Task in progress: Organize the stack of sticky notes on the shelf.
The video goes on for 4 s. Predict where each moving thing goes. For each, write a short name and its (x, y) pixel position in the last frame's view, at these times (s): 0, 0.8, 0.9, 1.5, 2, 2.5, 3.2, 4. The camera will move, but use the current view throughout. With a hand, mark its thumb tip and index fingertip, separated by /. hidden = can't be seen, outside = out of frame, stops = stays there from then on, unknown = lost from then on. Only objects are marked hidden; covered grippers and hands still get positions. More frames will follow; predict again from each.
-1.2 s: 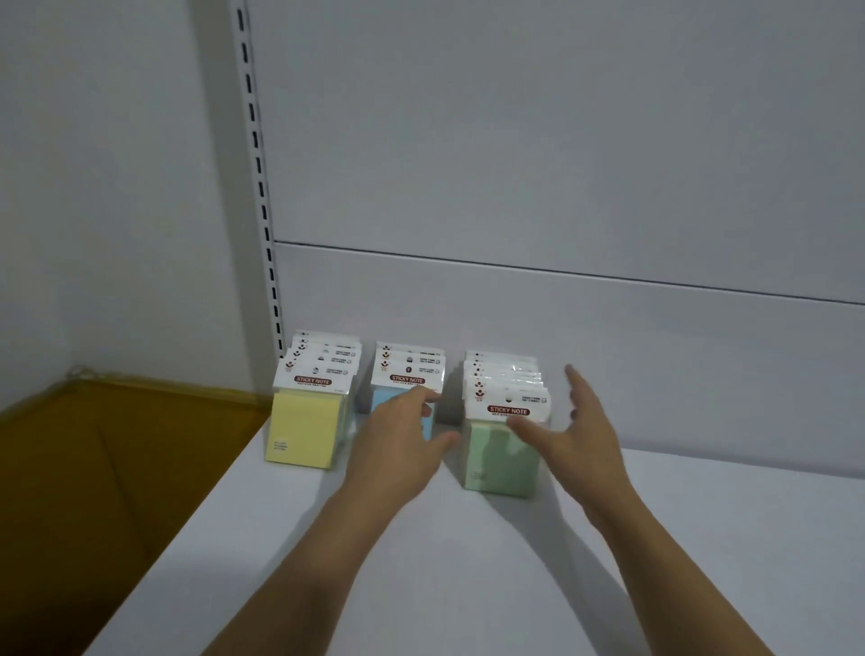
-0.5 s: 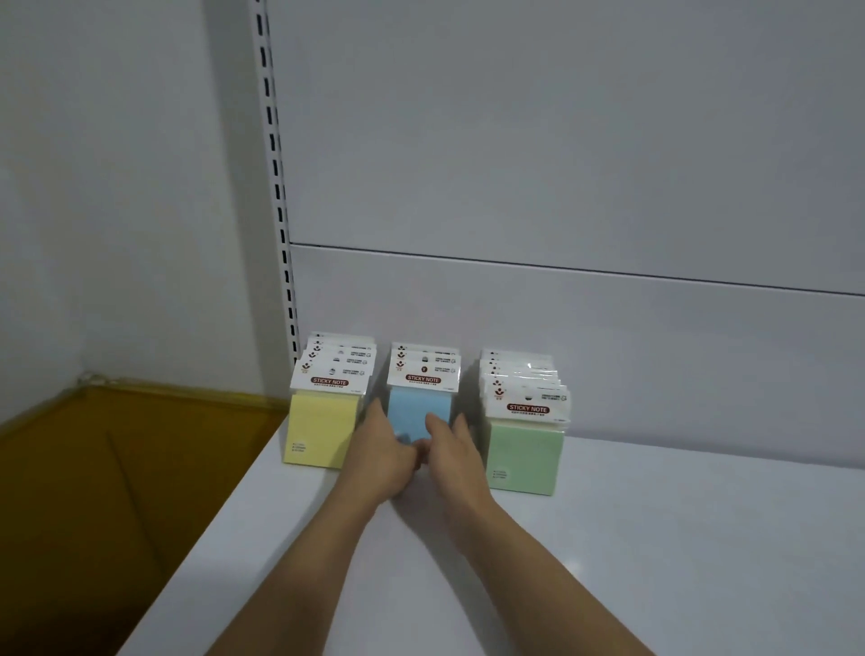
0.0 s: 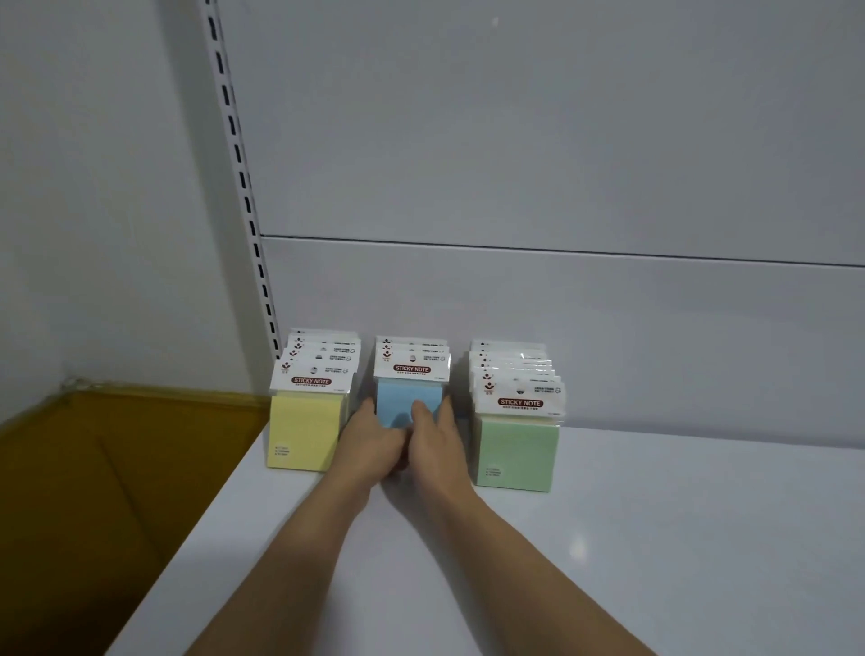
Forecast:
left hand: (417, 428)/(407, 406) (410, 437)/(399, 401) (412, 431)/(400, 401) (399, 418)/(389, 363) (304, 464)/(259, 403) (287, 448)/(251, 390) (292, 467)/(308, 381) (303, 445)/(310, 378)
right hand: (410, 402)/(427, 391) (399, 432)/(410, 383) (403, 432)/(421, 383) (410, 414)/(436, 352) (360, 459)/(393, 389) (300, 462)/(322, 386) (295, 460)/(323, 388) (306, 443)/(331, 383)

